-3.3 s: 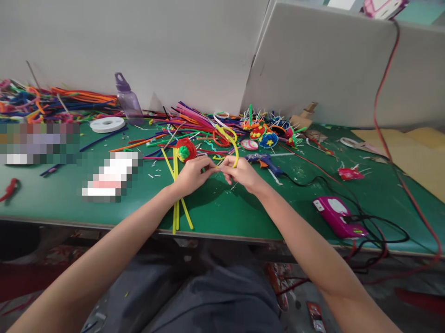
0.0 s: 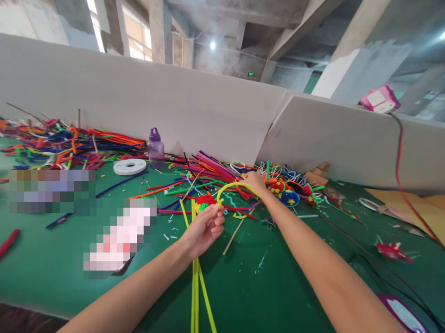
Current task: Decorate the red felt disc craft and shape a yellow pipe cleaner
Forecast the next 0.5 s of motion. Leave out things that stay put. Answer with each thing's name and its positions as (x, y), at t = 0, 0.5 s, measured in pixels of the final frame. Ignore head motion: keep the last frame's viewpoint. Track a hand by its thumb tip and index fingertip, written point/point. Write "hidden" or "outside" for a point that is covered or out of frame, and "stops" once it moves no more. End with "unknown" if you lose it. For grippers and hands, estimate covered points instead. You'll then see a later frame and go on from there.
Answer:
red-handled scissors: (250, 188) (300, 179)
right hand: (239, 181)/(244, 182) (295, 179)/(297, 176)

